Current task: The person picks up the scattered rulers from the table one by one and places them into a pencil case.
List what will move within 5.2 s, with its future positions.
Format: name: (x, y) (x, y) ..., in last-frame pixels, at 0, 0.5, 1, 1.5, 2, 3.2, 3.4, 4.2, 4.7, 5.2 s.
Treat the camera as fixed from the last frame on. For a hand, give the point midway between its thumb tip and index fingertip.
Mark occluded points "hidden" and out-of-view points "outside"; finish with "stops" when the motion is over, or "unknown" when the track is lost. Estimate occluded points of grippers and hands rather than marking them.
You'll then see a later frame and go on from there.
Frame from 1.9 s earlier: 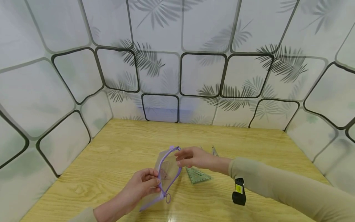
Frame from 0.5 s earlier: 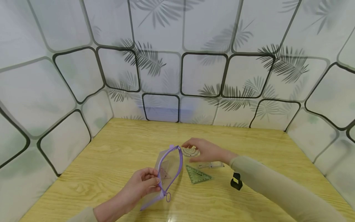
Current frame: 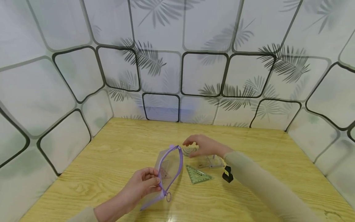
left hand: (161, 177) (161, 177) (161, 177) (161, 177) (162, 178) (162, 177) (161, 177) (161, 172) (160, 170) (155, 172)
right hand: (186, 150) (186, 149) (187, 152) (188, 151) (189, 151) (190, 151) (190, 150) (192, 150) stops

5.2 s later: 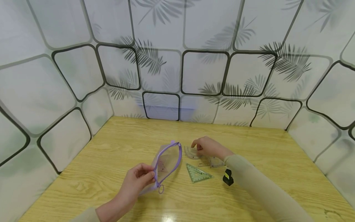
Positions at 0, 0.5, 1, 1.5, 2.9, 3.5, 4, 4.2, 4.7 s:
clear protractor: (192, 152) (193, 153) (194, 153) (196, 152) (196, 155) (193, 158) (189, 160) (186, 161) (178, 160)
right hand: (194, 151) (194, 151) (196, 149) (199, 149) (199, 154) (196, 157) (190, 159) (187, 158) (182, 156)

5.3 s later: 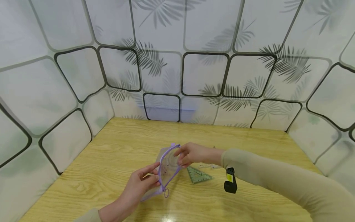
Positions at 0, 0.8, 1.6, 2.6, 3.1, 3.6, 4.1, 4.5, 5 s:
translucent pencil case with purple zipper: (166, 170) (166, 171) (165, 171) (162, 171) (160, 168) stops
left hand: (159, 169) (159, 169) (158, 171) (155, 172) (153, 169) (152, 165) stops
right hand: (177, 159) (174, 160) (178, 158) (186, 160) (187, 160) (188, 161) (190, 163) (191, 165) (192, 167)

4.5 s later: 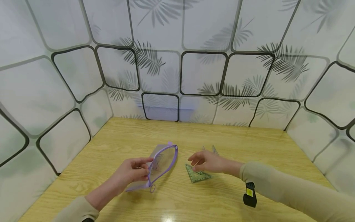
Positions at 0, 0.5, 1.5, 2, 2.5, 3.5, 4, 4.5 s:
right hand: (190, 164) (191, 166) (194, 171) (194, 173) stops

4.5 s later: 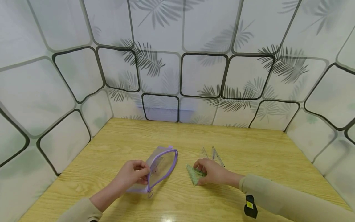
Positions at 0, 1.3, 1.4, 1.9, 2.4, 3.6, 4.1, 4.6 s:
green triangle ruler: (196, 176) (196, 178) (196, 178) (195, 178) (193, 172) (180, 162) (174, 161) (168, 159)
left hand: (151, 171) (148, 160) stops
right hand: (195, 175) (195, 175) (195, 175) (195, 171) (193, 163) (180, 152) (176, 152) (172, 151)

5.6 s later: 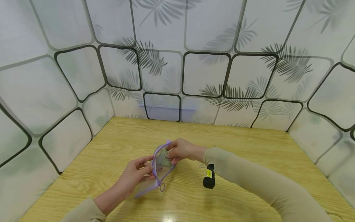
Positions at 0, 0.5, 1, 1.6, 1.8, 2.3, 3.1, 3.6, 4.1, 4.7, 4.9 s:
right hand: (166, 153) (167, 154) (170, 153) (175, 150) (178, 146) (188, 142) (202, 141) (210, 144) (215, 155) (216, 159) (216, 160)

